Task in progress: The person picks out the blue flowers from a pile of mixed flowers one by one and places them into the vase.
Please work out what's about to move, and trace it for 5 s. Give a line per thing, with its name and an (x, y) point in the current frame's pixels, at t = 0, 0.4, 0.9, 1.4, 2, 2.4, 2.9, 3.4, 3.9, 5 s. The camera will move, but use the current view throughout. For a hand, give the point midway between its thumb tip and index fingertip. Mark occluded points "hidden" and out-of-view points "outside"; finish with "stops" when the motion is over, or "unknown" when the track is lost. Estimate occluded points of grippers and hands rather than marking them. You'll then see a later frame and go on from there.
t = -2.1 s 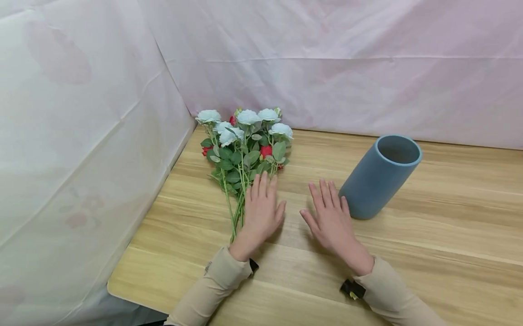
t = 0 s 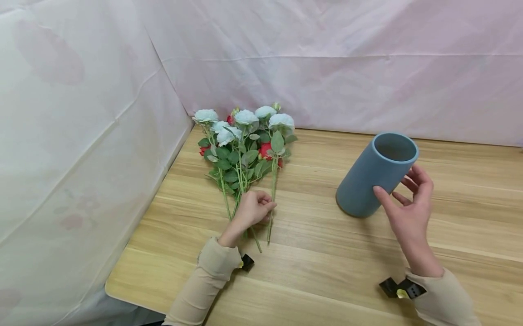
light blue flower stem: (277, 148) (284, 139) (288, 128) (311, 114) (331, 109) (345, 111) (361, 117) (375, 122) (378, 126) (397, 119)
left hand: (275, 206) (279, 202) (283, 197) (301, 191) (317, 191) (325, 196) (333, 201) (340, 204) (341, 206) (296, 192)
right hand: (397, 176) (392, 177) (389, 178) (393, 177) (383, 185) (352, 184) (343, 178) (350, 177) (351, 178) (358, 170)

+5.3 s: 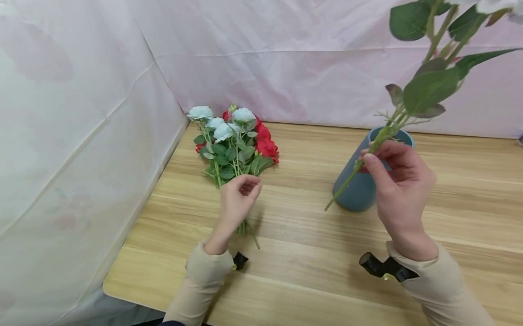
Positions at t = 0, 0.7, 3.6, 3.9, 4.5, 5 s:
light blue flower stem: (424, 92) (499, 67) (505, 78) (497, 77) (490, 76) (482, 82)
left hand: (260, 183) (237, 199) (240, 197) stops
right hand: (370, 153) (427, 123) (503, 78) (478, 86) (447, 109) (430, 124)

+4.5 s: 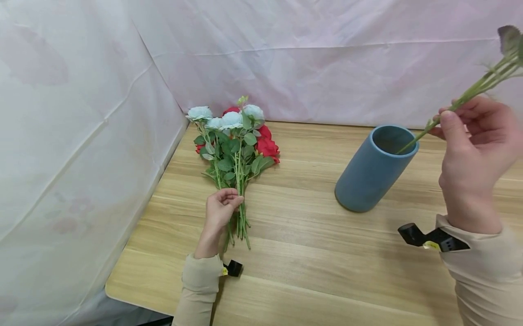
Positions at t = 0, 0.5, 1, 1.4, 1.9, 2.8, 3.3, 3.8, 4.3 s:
light blue flower stem: (503, 69) (493, 76) (480, 91) (464, 92) (430, 118) (425, 121) stops
light blue flower stem: (238, 148) (238, 146) (238, 146) (238, 146) (238, 146) (242, 142) (253, 134) (270, 124) (288, 119)
left hand: (240, 196) (240, 195) (240, 196) (240, 196) (240, 196) (244, 195) (254, 189) (269, 185) (286, 184)
right hand: (456, 106) (437, 121) (427, 135) (422, 140) (417, 149) (392, 167) (352, 179) (323, 183) (307, 175)

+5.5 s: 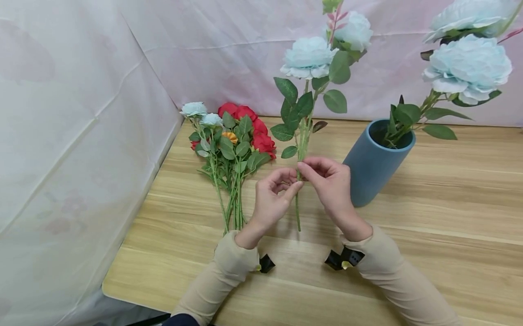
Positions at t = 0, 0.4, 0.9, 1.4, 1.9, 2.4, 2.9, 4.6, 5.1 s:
light blue flower stem: (307, 110) (309, 109) (311, 107) (327, 99) (338, 89) (359, 76) (392, 58) hidden hidden
left hand: (301, 180) (300, 179) (298, 180) (265, 174) (253, 177) (237, 176) (214, 180) (216, 191) (217, 191)
right hand: (300, 164) (300, 164) (302, 162) (312, 158) (320, 153) (334, 146) (354, 134) unknown

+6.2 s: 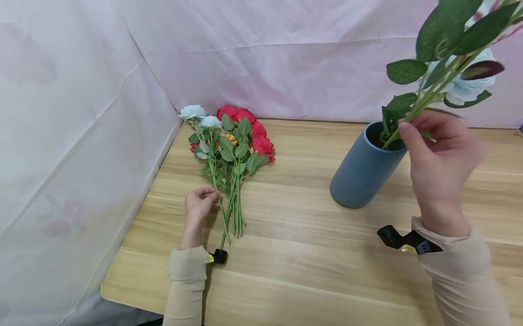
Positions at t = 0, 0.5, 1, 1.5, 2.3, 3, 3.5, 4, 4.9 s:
light blue flower stem: (448, 72) (427, 82) (420, 94) (419, 119) (425, 126) stops
light blue flower stem: (208, 149) (208, 149) (208, 149) (207, 151) (207, 148) (210, 138) (225, 130) (246, 122) (296, 122)
left hand: (217, 193) (217, 193) (217, 192) (217, 192) (217, 190) (220, 186) (230, 183) (249, 181) (288, 191)
right hand: (410, 119) (399, 135) (396, 140) (395, 142) (404, 161) (365, 178) (344, 180) (324, 182) (304, 177)

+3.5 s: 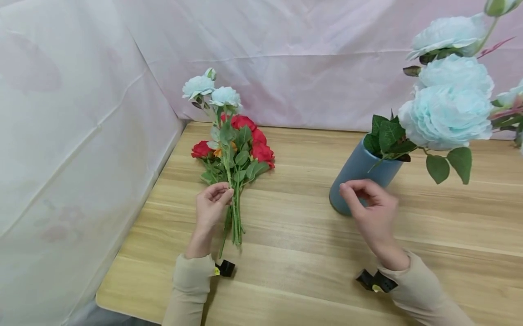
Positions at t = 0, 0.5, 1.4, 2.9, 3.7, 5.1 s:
light blue flower stem: (226, 137) (247, 129) (297, 130) (320, 132) (409, 96) hidden
left hand: (230, 190) (249, 188) (288, 198) (308, 199) (330, 175) (359, 171)
right hand: (344, 187) (324, 189) (304, 184) (311, 178) (377, 155) unknown

